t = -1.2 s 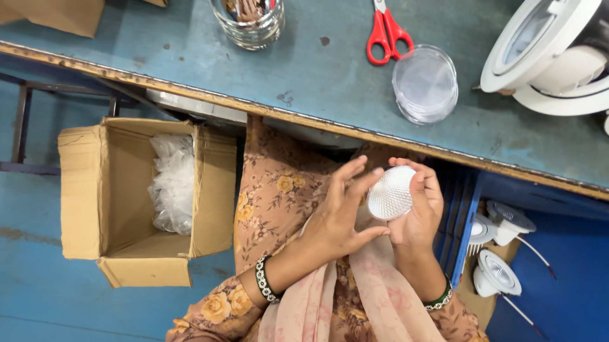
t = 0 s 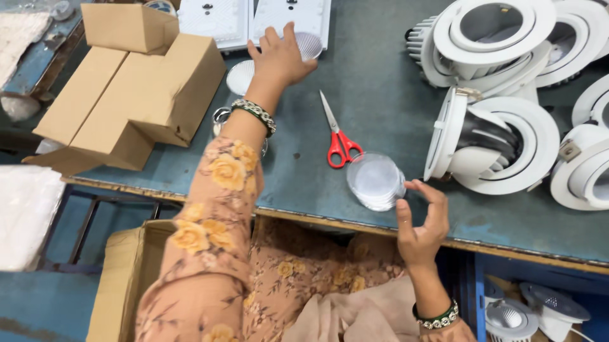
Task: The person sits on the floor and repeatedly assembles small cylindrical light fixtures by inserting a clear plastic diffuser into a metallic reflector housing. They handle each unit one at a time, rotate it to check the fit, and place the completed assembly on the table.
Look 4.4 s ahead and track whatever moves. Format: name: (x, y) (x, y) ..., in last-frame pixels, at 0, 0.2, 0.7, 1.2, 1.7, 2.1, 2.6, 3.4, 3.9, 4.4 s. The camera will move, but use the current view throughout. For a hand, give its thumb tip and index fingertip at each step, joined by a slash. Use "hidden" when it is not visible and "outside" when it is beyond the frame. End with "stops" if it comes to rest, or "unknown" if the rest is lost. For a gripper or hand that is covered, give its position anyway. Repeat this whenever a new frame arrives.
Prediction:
faceted reflector cup with clear diffuser: (304, 46) (304, 49) (299, 64) (299, 64) (299, 64) (299, 64) hidden hidden hidden hidden
faceted reflector cup with clear diffuser: (242, 78) (242, 78) (259, 83) (263, 58) (257, 81) (257, 81) (257, 81) (257, 81) hidden hidden
shiny chrome reflector cup: (226, 123) (226, 123) (226, 123) (226, 123) (226, 123) (226, 123) (226, 123) (226, 123) (236, 139) (190, 144)
left hand: (314, 65)/(286, 20) (310, 68)/(284, 31) (279, 88)/(254, 44) (276, 75)/(249, 43) (299, 165)/(312, 139) (318, 295)/(320, 256) outside/(317, 283) (248, 164)/(188, 129) (262, 143)/(223, 114) (220, 138)/(180, 112)
right hand: (398, 199)/(416, 184) (392, 199)/(412, 183) (387, 200)/(411, 183) (382, 204)/(404, 186) (392, 203)/(412, 184) (394, 205)/(412, 191) (393, 206)/(409, 193) (403, 205)/(415, 192) (400, 199)/(412, 187) (399, 196)/(411, 185)

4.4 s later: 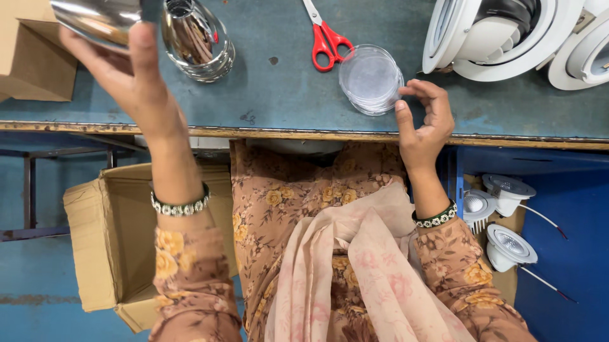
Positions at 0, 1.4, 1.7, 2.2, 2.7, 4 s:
shiny chrome reflector cup: (99, 19) (265, 88) (268, 90) (273, 124) (273, 148) (333, 187)
clear plastic diffuser disc: (368, 74) (362, 79) (365, 79) (359, 139) (347, 163) (356, 189)
left hand: (158, 43)/(80, 8) (239, 101)/(254, 66) (242, 104)/(252, 65) (234, 153)/(259, 94) (227, 160)/(273, 127) (348, 231)/(322, 157)
right hand: (400, 100)/(413, 84) (347, 105)/(384, 51) (350, 104)/(387, 50) (341, 165)/(380, 103) (337, 196)/(366, 124) (346, 224)/(361, 156)

